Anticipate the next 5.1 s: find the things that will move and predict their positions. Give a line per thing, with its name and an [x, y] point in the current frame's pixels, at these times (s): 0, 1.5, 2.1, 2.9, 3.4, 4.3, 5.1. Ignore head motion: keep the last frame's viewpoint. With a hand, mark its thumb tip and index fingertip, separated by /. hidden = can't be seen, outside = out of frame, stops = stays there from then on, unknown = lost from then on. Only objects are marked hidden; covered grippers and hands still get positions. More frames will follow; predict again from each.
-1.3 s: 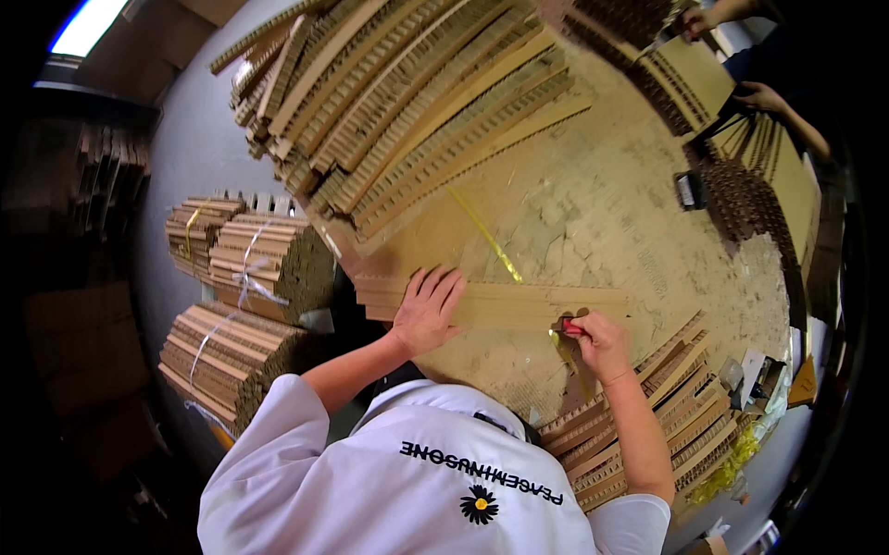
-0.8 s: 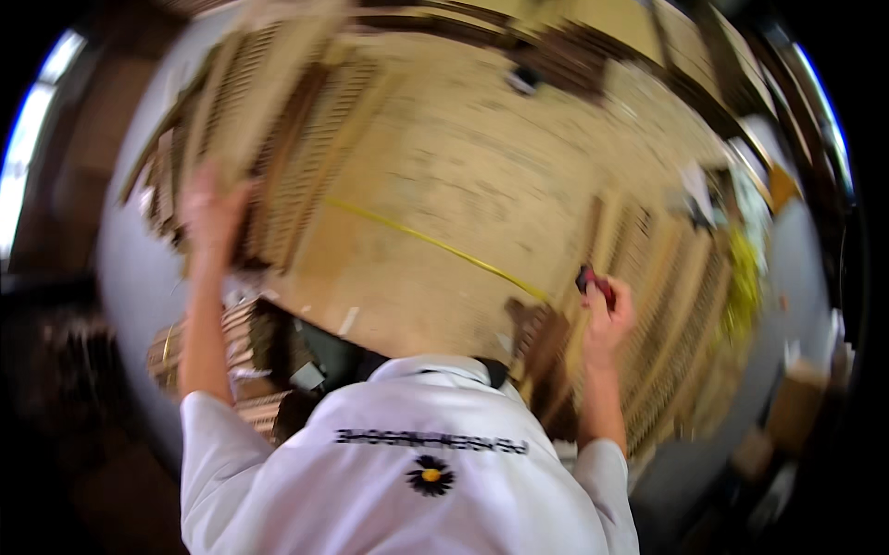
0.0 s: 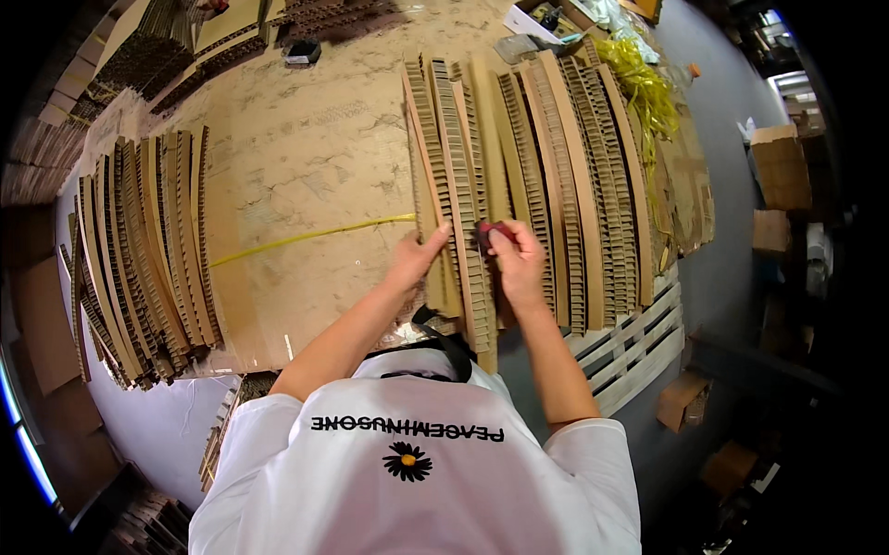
red and black hand stamp: [489, 236] [454, 202] [412, 196] [338, 170] [330, 180] [368, 182] [385, 179]
honeycomb cardboard strip: hidden [268, 192] [249, 170] [249, 206] [249, 206] [249, 206] [276, 195]
honeycomb cardboard strip: hidden [220, 230] [220, 230] [220, 230] [220, 230] [260, 202] [293, 203]
left hand: [448, 226]/[441, 233] [377, 190]/[352, 161] [263, 200]/[249, 192] [306, 278]/[296, 264] [290, 260]/[281, 247] [283, 254]/[271, 248] [272, 255]/[254, 238]
right hand: [491, 234]/[491, 229] [465, 196]/[458, 201] [424, 190]/[419, 191] [335, 164]/[339, 166] [328, 173]/[331, 177] [373, 173]/[373, 179] [389, 171]/[390, 179]

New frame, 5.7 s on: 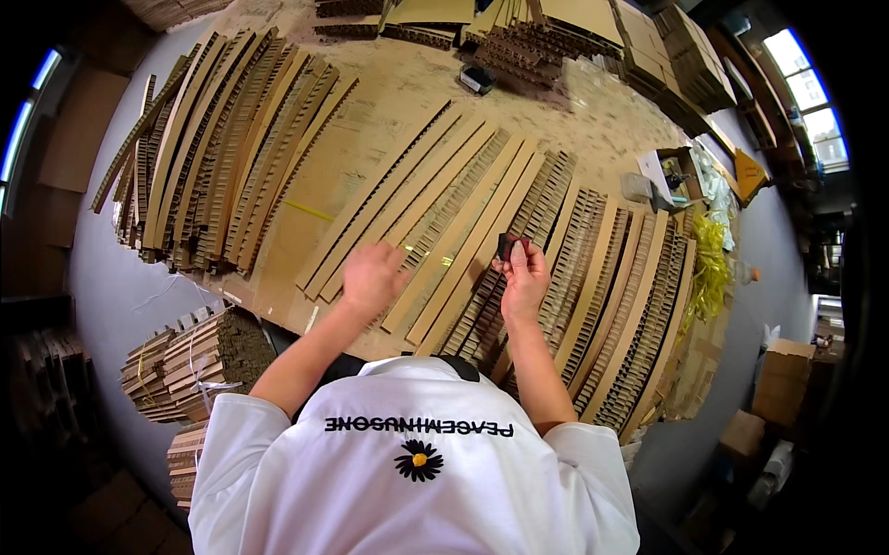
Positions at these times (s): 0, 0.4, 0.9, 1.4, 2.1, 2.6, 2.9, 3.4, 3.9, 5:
red and black hand stamp: [510, 247] [507, 250] [520, 259] [516, 252] [396, 174] [389, 179] [386, 178] [387, 178] [388, 179] [408, 177]
honeycomb cardboard strip: [371, 187] [371, 187] [371, 187] [386, 177] [353, 211] [349, 219] [350, 219] [351, 220] [352, 219] [343, 202]
honeycomb cardboard strip: [388, 198] [388, 198] [390, 194] [397, 186] [361, 222] [359, 229] [360, 230] [360, 230] [360, 229] [345, 216]
honeycomb cardboard strip: [407, 208] [407, 208] [400, 202] [407, 195] [374, 232] [371, 239] [371, 239] [369, 238] [365, 236] [357, 225]
honeycomb cardboard strip: [435, 218] [433, 220] [420, 212] [417, 203] [374, 238] [371, 243] [372, 243] [371, 243] [369, 242] [341, 220]
honeycomb cardboard strip: [456, 232] [456, 232] [456, 232] [428, 211] [386, 248] [384, 253] [383, 252] [379, 251] [372, 247] [363, 233]
left hand: [401, 271]/[395, 249] [399, 280]/[398, 259] [381, 260]/[371, 231] [389, 250]/[356, 198] [375, 280]/[334, 234] [378, 285]/[350, 233] [378, 286]/[352, 234] [377, 289]/[352, 233] [377, 289]/[348, 233] [327, 204]/[323, 203]
right hand: [519, 244]/[512, 247] [513, 248]/[507, 246] [524, 257]/[517, 257] [521, 250]/[518, 249] [398, 177]/[396, 170] [396, 180]/[387, 171] [394, 177]/[385, 171] [397, 177]/[385, 171] [395, 181]/[387, 172] [419, 176]/[406, 169]

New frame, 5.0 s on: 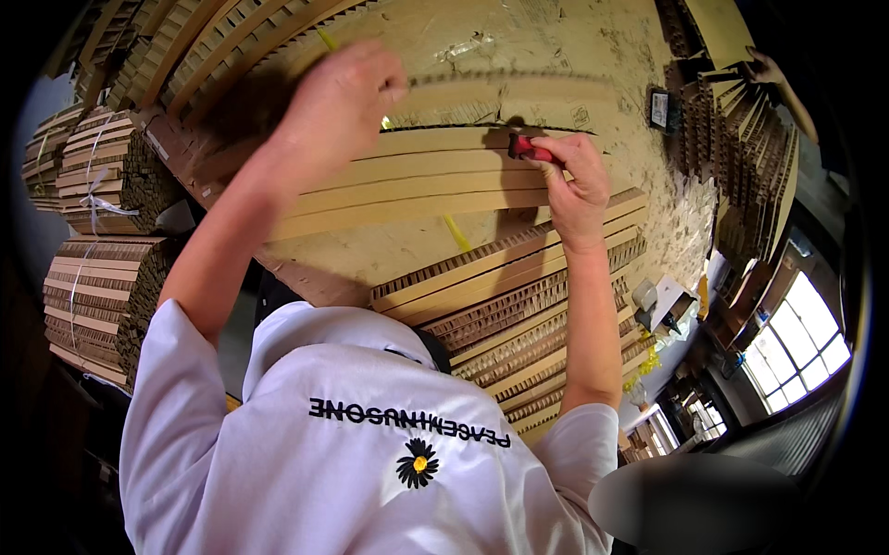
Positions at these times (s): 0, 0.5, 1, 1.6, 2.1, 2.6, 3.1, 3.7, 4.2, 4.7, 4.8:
red and black hand stamp: [525, 147] [513, 140] [513, 140] [542, 144] [519, 160] [518, 161] [516, 161] [530, 187] [518, 184] stops
honeycomb cardboard strip: [414, 97] [368, 77] [320, 60] hidden hidden hidden hidden hidden hidden hidden hidden
honeycomb cardboard strip: [414, 140] [414, 140] [411, 141] [414, 115] [321, 67] hidden hidden hidden hidden hidden hidden
honeycomb cardboard strip: [417, 164] [417, 164] [417, 164] [417, 164] [423, 160] [421, 163] [425, 163] [376, 114] [337, 78] hidden hidden
left hand: [393, 91]/[388, 84] [416, 85]/[409, 76] [429, 130]/[425, 122] [434, 102]/[426, 95] [437, 156]/[434, 139] [448, 155]/[442, 145] [446, 153]/[440, 145] outside [443, 174]/[442, 164] [449, 181]/[443, 174] [448, 182]/[442, 174]
right hand: [536, 156]/[535, 142] [526, 147]/[522, 134] [523, 147]/[519, 138] [544, 156]/[545, 143] [532, 170]/[526, 156] [531, 168]/[525, 157] [528, 166]/[523, 155] [534, 195]/[541, 183] [530, 190]/[528, 176] [532, 197]/[527, 180] [531, 197]/[526, 180]

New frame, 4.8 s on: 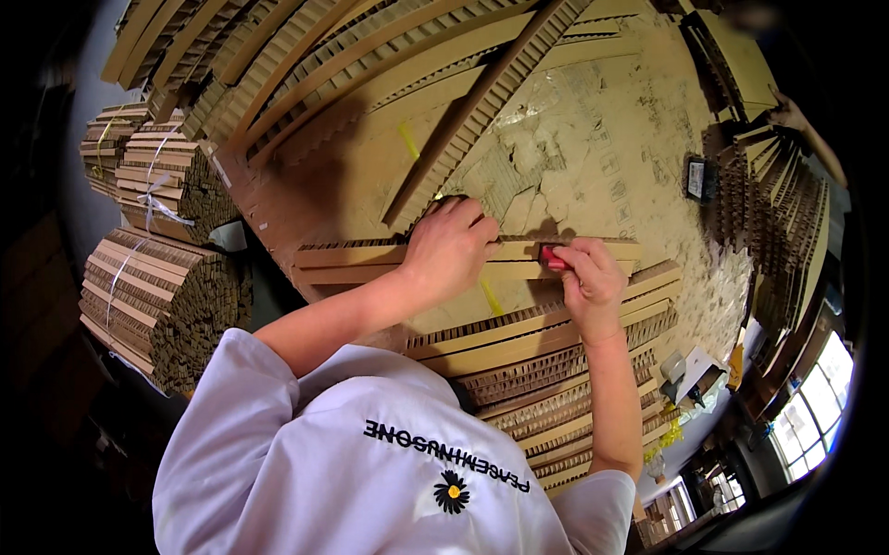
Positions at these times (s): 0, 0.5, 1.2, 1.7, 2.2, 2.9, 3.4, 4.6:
red and black hand stamp: [551, 257] [554, 254] [565, 271] [572, 270] [570, 273] [568, 275] [577, 269] [601, 170]
honeycomb cardboard strip: [469, 251] [476, 244] [427, 130] [469, 132] [504, 88] [506, 130] [479, 163] [471, 165]
left hand: [489, 247]/[484, 240] [486, 242]/[482, 235] [483, 149]/[487, 130] [484, 277]/[497, 253] [476, 172]/[463, 116] [404, 188]/[432, 154] [377, 205]/[399, 162] [390, 197]/[403, 167]
right hand: [566, 267]/[562, 252] [570, 263]/[567, 250] [568, 276]/[573, 266] [579, 279]/[580, 267] [577, 279]/[578, 270] [582, 282]/[577, 272] [589, 274]/[591, 261] [609, 176]/[611, 165]

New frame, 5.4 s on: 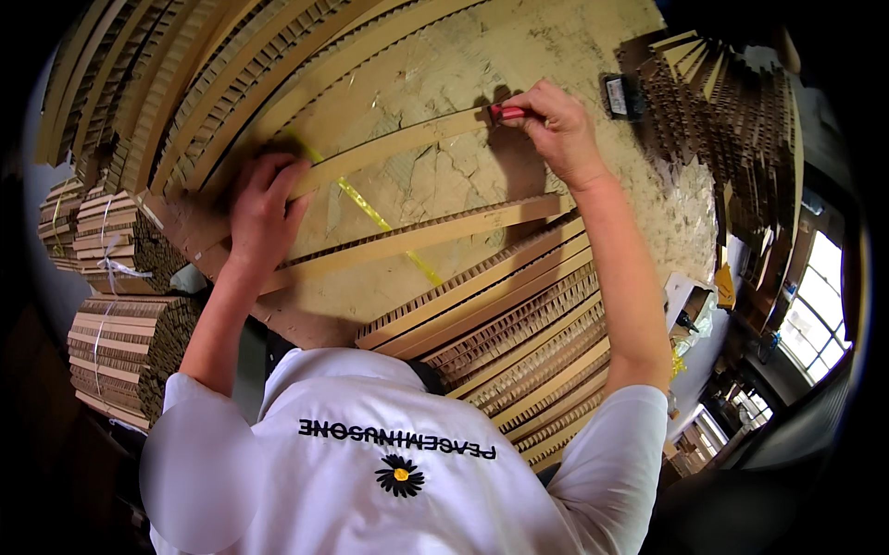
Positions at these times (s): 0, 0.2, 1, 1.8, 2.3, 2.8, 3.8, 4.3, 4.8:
red and black hand stamp: [506, 112] [628, 88] [625, 95] [618, 252] [499, 244] [445, 191] [441, 189] [445, 193] [516, 172]
honeycomb cardboard strip: [386, 144] [389, 142] [285, 33] [285, 33] hidden hidden hidden hidden hidden
honeycomb cardboard strip: [403, 239] [403, 239] [409, 231] [488, 261] [379, 200] [364, 210] [352, 217] stops
honeycomb cardboard strip: [486, 280] [486, 280] [486, 280] [496, 278] [384, 219] [372, 232] [357, 242] stops
honeycomb cardboard strip: [493, 297] [493, 297] [493, 297] [503, 295] [388, 236] [377, 250] stops
left hand: [300, 198]/[303, 166] [301, 196]/[301, 165] [356, 256]/[365, 223] [418, 333]/[431, 279] [285, 273]/[289, 221] [335, 274]/[305, 221] [341, 213]/[336, 198] [355, 211]/[352, 203] [360, 207]/[353, 203]
right hand: [511, 115]/[510, 108] [620, 102]/[619, 100] [618, 99]/[625, 102] [622, 255]/[614, 251] [505, 253]/[513, 240] [458, 191]/[450, 181] [458, 191]/[450, 182] [465, 192]/[450, 183] [509, 192]/[507, 175]

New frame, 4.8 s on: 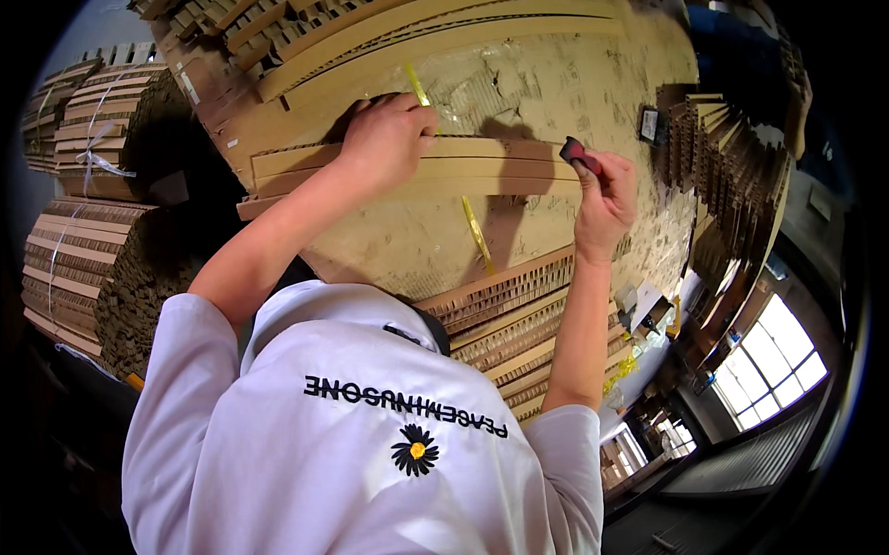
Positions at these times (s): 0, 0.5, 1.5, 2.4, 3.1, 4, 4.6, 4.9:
red and black hand stamp: [578, 155] [517, 175] [512, 172] [512, 171] [528, 190] [519, 190] stops
honeycomb cardboard strip: [424, 147] [397, 67] [392, 54] [392, 54] [392, 54] hidden hidden hidden
honeycomb cardboard strip: [426, 168] [426, 168] hidden [428, 169] [435, 154] [404, 28] stops
left hand: [426, 142]/[420, 135] [427, 83]/[432, 68] unknown
right hand: [564, 169]/[573, 155] [529, 185]/[525, 169] [532, 182]/[523, 166] [525, 183]/[522, 170] [530, 201]/[535, 189] stops

